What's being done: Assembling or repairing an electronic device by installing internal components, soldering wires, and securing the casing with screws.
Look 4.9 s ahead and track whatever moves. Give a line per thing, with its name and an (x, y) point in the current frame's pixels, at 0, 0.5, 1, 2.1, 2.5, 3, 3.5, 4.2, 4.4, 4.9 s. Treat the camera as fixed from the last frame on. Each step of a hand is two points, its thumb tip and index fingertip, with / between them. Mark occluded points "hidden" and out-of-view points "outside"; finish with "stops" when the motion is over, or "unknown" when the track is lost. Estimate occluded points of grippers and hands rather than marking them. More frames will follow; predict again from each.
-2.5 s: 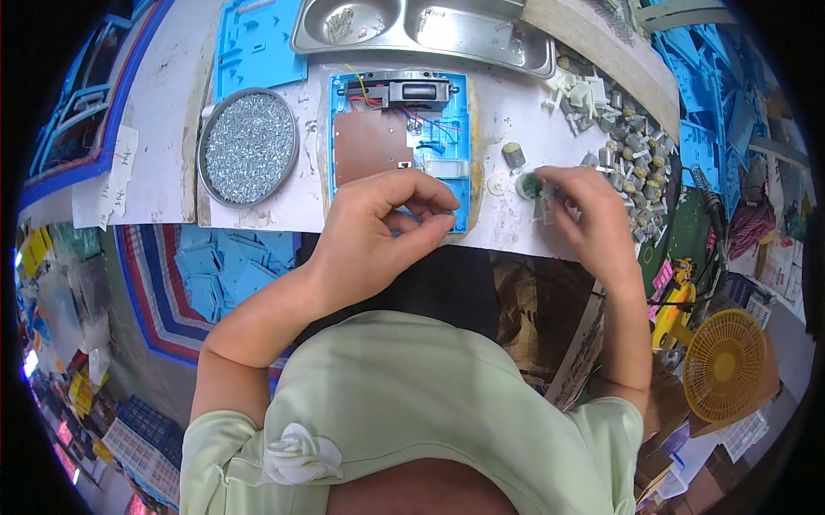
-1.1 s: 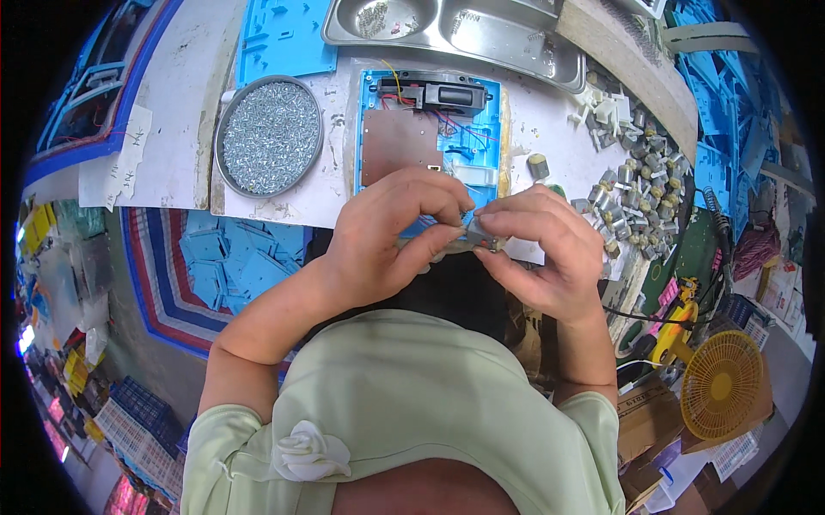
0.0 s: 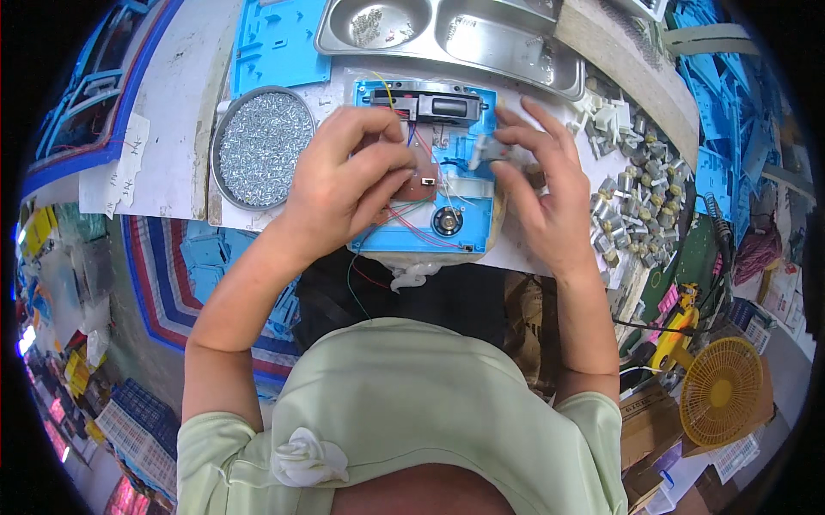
black soldering iron: (723, 252) (723, 252) (723, 252) (723, 252) (723, 252) (723, 252) (723, 252) (723, 252) (724, 244) (602, 250)
pair of yellow wires: (389, 94) (389, 94) (432, 128) (455, 140) (463, 132) (474, 141) (477, 142) stops
left hand: (396, 176)/(406, 161) (391, 182)/(396, 163) (414, 188)/(415, 173) (432, 155)/(449, 137) (442, 139)/(447, 125) (444, 145)/(458, 133) (463, 150)/(463, 139) (457, 161)/(463, 151) stops
right hand: (492, 170)/(501, 139) (492, 157)/(494, 134) (453, 141)/(460, 132) (468, 149)/(472, 136) (481, 142)/(490, 135) (485, 152)/(489, 138) (482, 154)/(493, 140) (710, 271)/(707, 267) (731, 261)/(726, 254) (587, 282)/(607, 257)

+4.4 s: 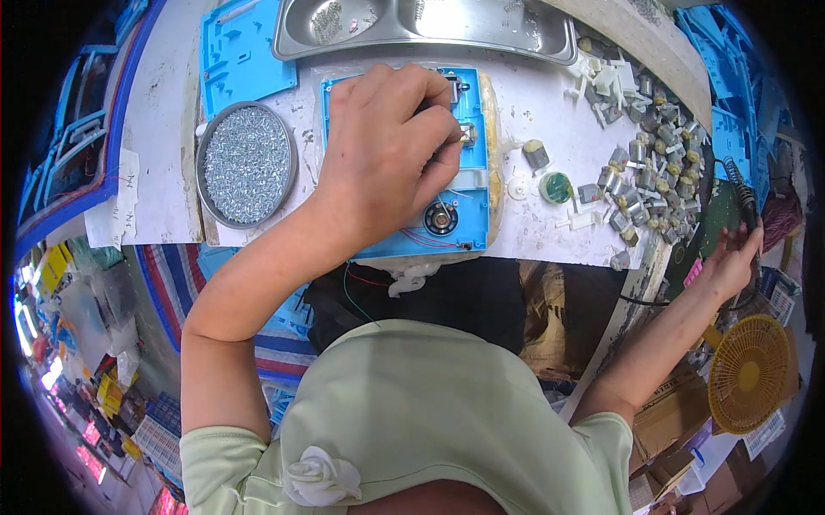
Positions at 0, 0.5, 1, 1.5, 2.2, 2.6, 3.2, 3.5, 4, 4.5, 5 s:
black soldering iron: (750, 216) (605, 254) (560, 226) (563, 233) (570, 227) (568, 219) (560, 220) (546, 226) (552, 233) (558, 228) (564, 227)
pair of yellow wires: (459, 130) (459, 131) (460, 132) (459, 133) (458, 133) hidden hidden hidden hidden hidden (417, 131)
left hand: (442, 148)/(444, 137) (440, 149)/(445, 138) (440, 150)/(446, 137) (439, 149)/(444, 138) (437, 147)/(445, 133) (445, 133)/(447, 123) (444, 134)/(447, 120) (441, 134)/(447, 122) (441, 134)/(447, 122) (444, 135)/(453, 121) (392, 186)/(432, 161)
right hand: (756, 231)/(750, 223) (602, 269)/(623, 238) (542, 234)/(566, 208) (540, 237)/(568, 210) (549, 229)/(576, 204) (544, 222)/(571, 196) (532, 217)/(555, 188) (519, 221)/(539, 200) (528, 229)/(546, 212) (531, 225)/(555, 206) (550, 221)/(576, 200)

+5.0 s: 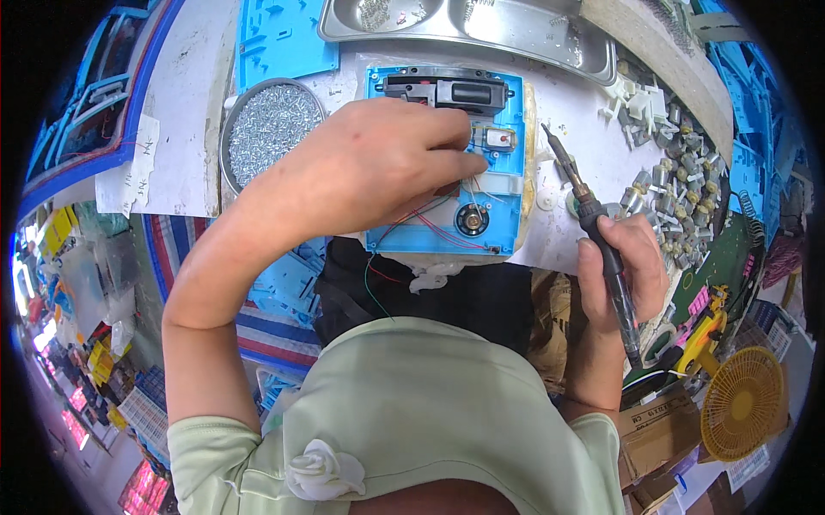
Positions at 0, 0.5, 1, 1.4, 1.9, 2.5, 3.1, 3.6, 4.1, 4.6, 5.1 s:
black soldering iron: (599, 241) (605, 239) (597, 231) (593, 227) (566, 126) (530, 111) (531, 110) (591, 118) (559, 209) (553, 210) (560, 215)
red and blue wire pair: hidden hidden (428, 132) (395, 112) (476, 116) (466, 121) (467, 116) (457, 124) (462, 110) stops
left hand: (426, 181)/(471, 162) (430, 188)/(451, 173) (405, 152)/(405, 141) (354, 115)/(355, 104) (464, 125)/(468, 118) (457, 134)/(452, 123) (454, 133)/(454, 129) (447, 131)/(436, 124) (445, 121)/(432, 117) stops
right hand: (576, 235)/(605, 217) (580, 232)/(613, 213) (570, 224)/(601, 202) (564, 223)/(597, 199) (519, 152)/(557, 83) (479, 125)/(505, 55) (481, 122)/(510, 57) (536, 136)/(581, 80) (536, 215)/(566, 189) (529, 209)/(544, 189) (535, 221)/(554, 198)

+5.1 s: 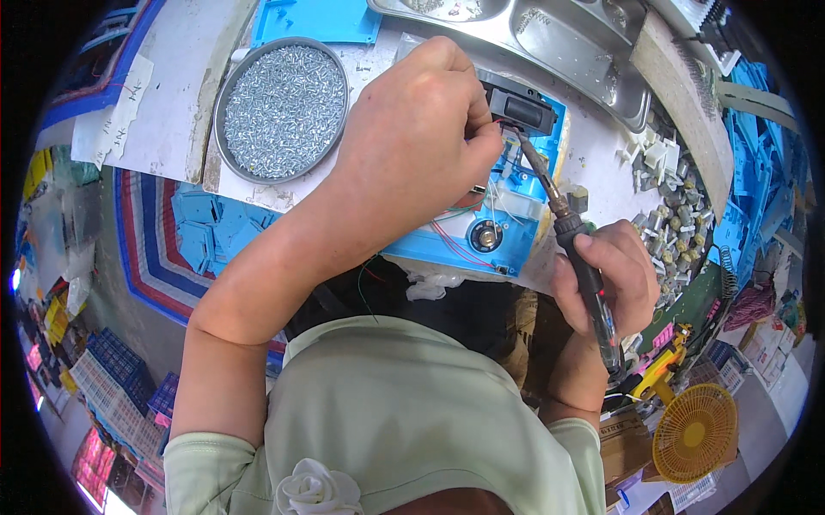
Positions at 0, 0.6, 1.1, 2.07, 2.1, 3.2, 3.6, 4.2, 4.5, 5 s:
black soldering iron: (579, 251) (579, 241) (574, 233) (579, 238) (579, 239) (628, 271) (632, 252) (581, 192) (570, 196) (597, 299)
red and blue wire pair: (505, 126) (503, 125) (488, 128) stops
pair of white wires: (495, 201) (495, 201) (495, 201) (495, 201) (495, 201) (502, 202) (505, 202) (522, 186) (523, 190) (493, 220)
left hand: (477, 127)/(464, 122) (479, 130)/(466, 121) (478, 129)/(468, 121) (478, 129)/(467, 123) (477, 130)/(467, 123) (477, 217)/(505, 206) (490, 199)/(505, 191) (501, 185)/(502, 174) (497, 186)/(501, 179) (472, 210)/(480, 205)
right hand: (550, 250)/(581, 236) (555, 240)/(580, 220) (552, 231)/(575, 209) (555, 238)/(582, 215) (555, 239)/(584, 217) (612, 263)/(644, 253) (599, 255)/(642, 227) (530, 193)/(579, 146) (529, 194)/(577, 153) (576, 297)/(589, 273)

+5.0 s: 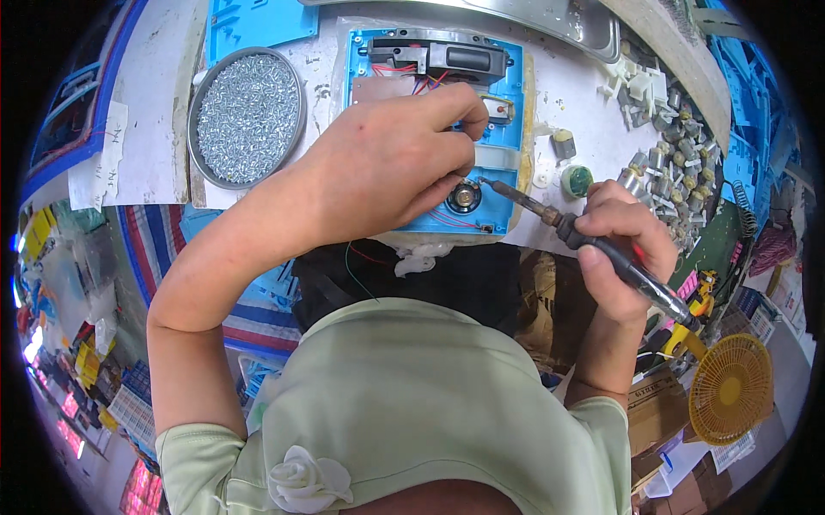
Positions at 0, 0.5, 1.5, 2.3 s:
right hand: (575, 248)/(583, 219) (563, 254)/(567, 223) (582, 262)/(596, 225) (559, 254)/(567, 225)

